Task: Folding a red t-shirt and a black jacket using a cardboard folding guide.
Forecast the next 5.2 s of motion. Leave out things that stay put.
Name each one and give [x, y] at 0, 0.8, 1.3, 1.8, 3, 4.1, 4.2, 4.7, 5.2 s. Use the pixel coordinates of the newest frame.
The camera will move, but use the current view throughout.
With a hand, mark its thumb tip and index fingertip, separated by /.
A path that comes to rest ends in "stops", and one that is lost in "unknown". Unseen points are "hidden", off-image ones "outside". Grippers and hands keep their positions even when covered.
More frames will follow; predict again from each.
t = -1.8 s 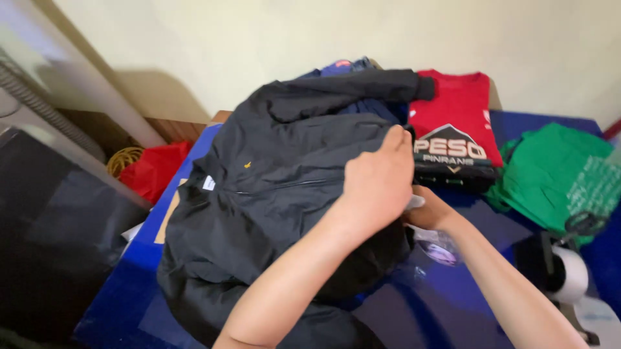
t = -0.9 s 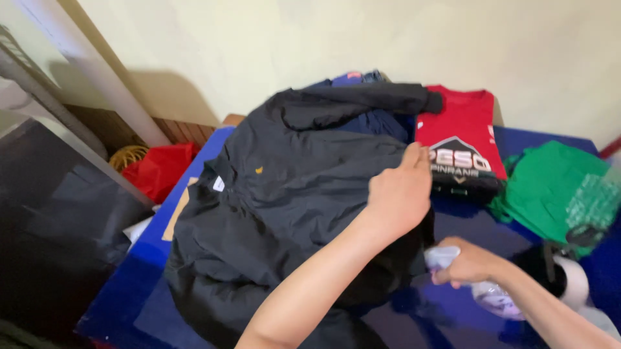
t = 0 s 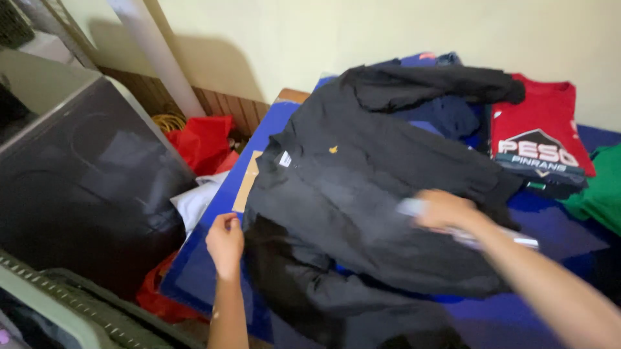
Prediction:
black jacket: [369, 199] [335, 183] [338, 178] [358, 203] [358, 194] [375, 189] [371, 191] [357, 183] [363, 207]
clear spray bottle with white and purple nozzle: [471, 233] [479, 183] [489, 152] [469, 313] [506, 314] [396, 320] [368, 323] [475, 271] [427, 229]
left hand: [236, 222]/[236, 219] [256, 228]/[241, 212] [256, 222]/[244, 205] [235, 209]/[232, 203] [231, 189]/[241, 189] [271, 196]/[263, 202] [271, 186]/[270, 193] [262, 167]/[273, 173] [248, 175]/[242, 183]
right hand: [413, 228]/[417, 217] [447, 175]/[454, 162] [463, 120]/[478, 117] [398, 311]/[394, 286] [463, 289]/[461, 276] [367, 325]/[335, 297] [344, 330]/[321, 313] [444, 273]/[419, 253] [379, 225]/[371, 210]

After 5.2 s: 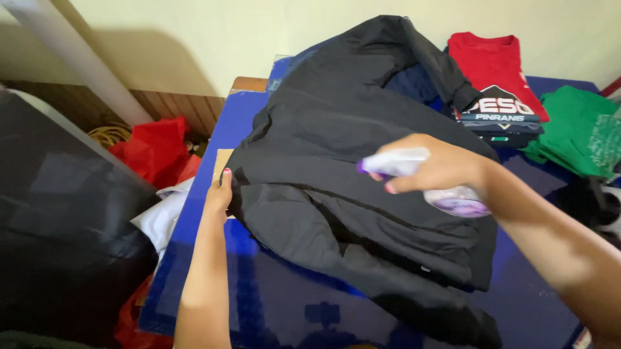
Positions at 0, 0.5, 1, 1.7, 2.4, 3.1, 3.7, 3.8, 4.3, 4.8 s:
black jacket: [359, 179] [355, 170] [377, 199] [372, 174] [364, 179] [356, 188] [380, 173] [376, 176] [366, 195] [366, 195]
clear spray bottle with white and purple nozzle: [441, 189] [474, 197] [421, 182] [440, 107] [469, 143] [444, 142] [584, 83] [560, 89] [437, 137] [527, 176]
left hand: [226, 169]/[221, 179] [302, 240]/[323, 227] [269, 147]/[267, 145] [325, 230]/[314, 224] [298, 206]/[302, 189] [310, 234]/[302, 229] [346, 147]/[347, 142] [336, 153]/[340, 152] [260, 101]/[273, 86] [307, 157]/[314, 149]
right hand: [390, 194]/[378, 181] [414, 208]/[398, 195] [371, 194]/[358, 176] [388, 103]/[375, 77] [429, 129]/[422, 111] [414, 138]/[424, 114] [558, 67]/[585, 66] [546, 84]/[564, 80] [389, 126]/[389, 105] [519, 159]/[535, 137]

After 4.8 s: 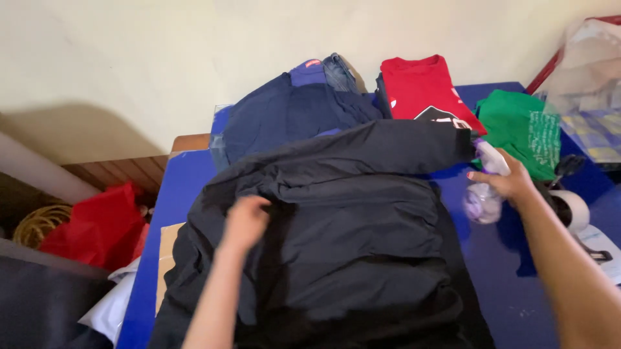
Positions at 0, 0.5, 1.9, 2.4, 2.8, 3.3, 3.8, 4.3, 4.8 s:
black jacket: [330, 247] [336, 238] [348, 234] [348, 234] [360, 218] [349, 211] [326, 210] [346, 215] [330, 197]
cardboard folding guide: [167, 257] [167, 257] [187, 229] [136, 194] [293, 275] [293, 275] [304, 276] [301, 267] [306, 253]
left hand: [258, 216]/[264, 204] [224, 210]/[224, 195] [191, 240]/[189, 244] [12, 216]/[28, 209] [243, 203]/[228, 184] [262, 147]/[247, 128] [264, 258]/[252, 238] [192, 225]/[176, 224] [181, 254]/[175, 248]
right hand: [473, 177]/[483, 151] [456, 215]/[460, 216] [290, 279]/[288, 242] [324, 245]/[323, 228] [420, 186]/[417, 174] [394, 148]/[399, 141] [357, 199]/[362, 179] [353, 248]/[362, 228] [359, 227]/[363, 208]

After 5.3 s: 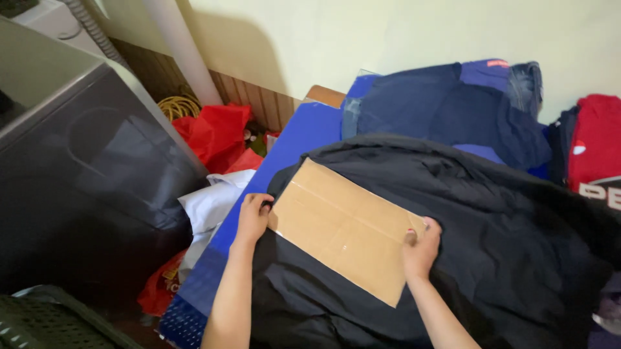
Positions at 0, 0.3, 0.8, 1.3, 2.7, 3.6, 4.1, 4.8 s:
black jacket: [427, 252] [427, 276] [427, 276] [446, 315] [446, 287] [431, 274] [442, 279] [432, 269]
cardboard folding guide: [344, 230] [343, 222] [311, 215] stops
left hand: [270, 208]/[273, 199] [284, 215]/[281, 197] [249, 232]/[246, 216] [248, 274]/[262, 239] [279, 241]/[267, 222] [299, 252]/[286, 237] [289, 262]/[299, 246] [393, 292]/[399, 258]
right hand: [410, 231]/[425, 218] [400, 225]/[404, 214] [500, 345]/[496, 331] outside outside outside/[508, 327] outside/[553, 329] [480, 313]/[513, 296]

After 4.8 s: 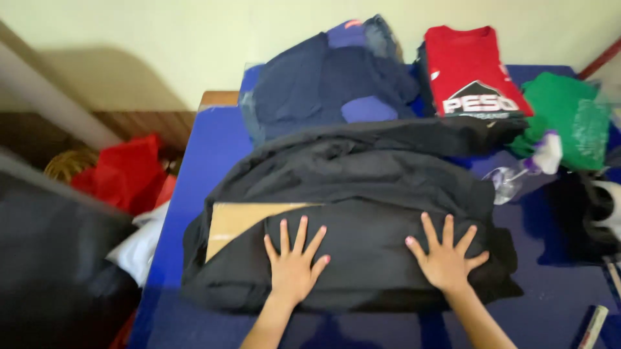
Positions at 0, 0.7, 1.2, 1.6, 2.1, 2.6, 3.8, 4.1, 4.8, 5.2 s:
black jacket: [354, 223] [356, 222] [348, 216] [354, 215] [356, 218] [367, 224] [357, 225] [355, 223] [361, 236] [363, 254]
left hand: [331, 257]/[324, 225] [349, 313]/[358, 256] [325, 284]/[332, 260] [316, 307]/[338, 263] [294, 287]/[277, 243] [216, 282]/[224, 246] [357, 273]/[347, 233] [359, 279]/[347, 241] [324, 174]/[313, 163] [322, 238]/[296, 232]
right hand: [409, 241]/[430, 215] [356, 225]/[356, 197] [296, 225]/[303, 206] [302, 224]/[311, 210] [315, 269]/[310, 231] [389, 289]/[369, 259] [363, 189]/[367, 158] [348, 193]/[346, 176] [346, 289]/[341, 260] [352, 297]/[352, 276]

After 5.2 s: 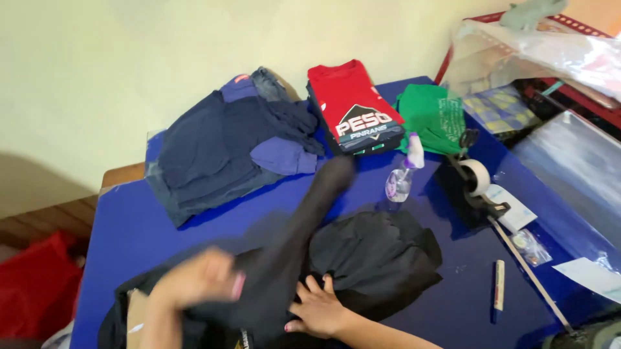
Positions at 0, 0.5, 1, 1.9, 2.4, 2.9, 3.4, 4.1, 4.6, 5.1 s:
black jacket: [286, 281] [287, 291] [295, 297] [294, 303] [297, 300] [292, 298] [292, 298] [288, 302] [293, 284] [274, 276]
left hand: [239, 280]/[212, 284] [268, 319]/[281, 267] outside/[248, 305] [204, 346]/outside [169, 323]/[153, 324] [211, 299]/[196, 283] [208, 298]/[179, 281] [311, 326]/[295, 287] [349, 296]/[329, 266] [242, 271]/[238, 274]
right hand: [289, 328]/[287, 306] [302, 315]/[300, 298] [343, 264]/[352, 234] [404, 231]/[396, 204] [412, 245]/[405, 232] [390, 238]/[396, 205] [384, 244]/[392, 224] [402, 261]/[414, 267] [375, 236]/[384, 202] [286, 252]/[319, 214]

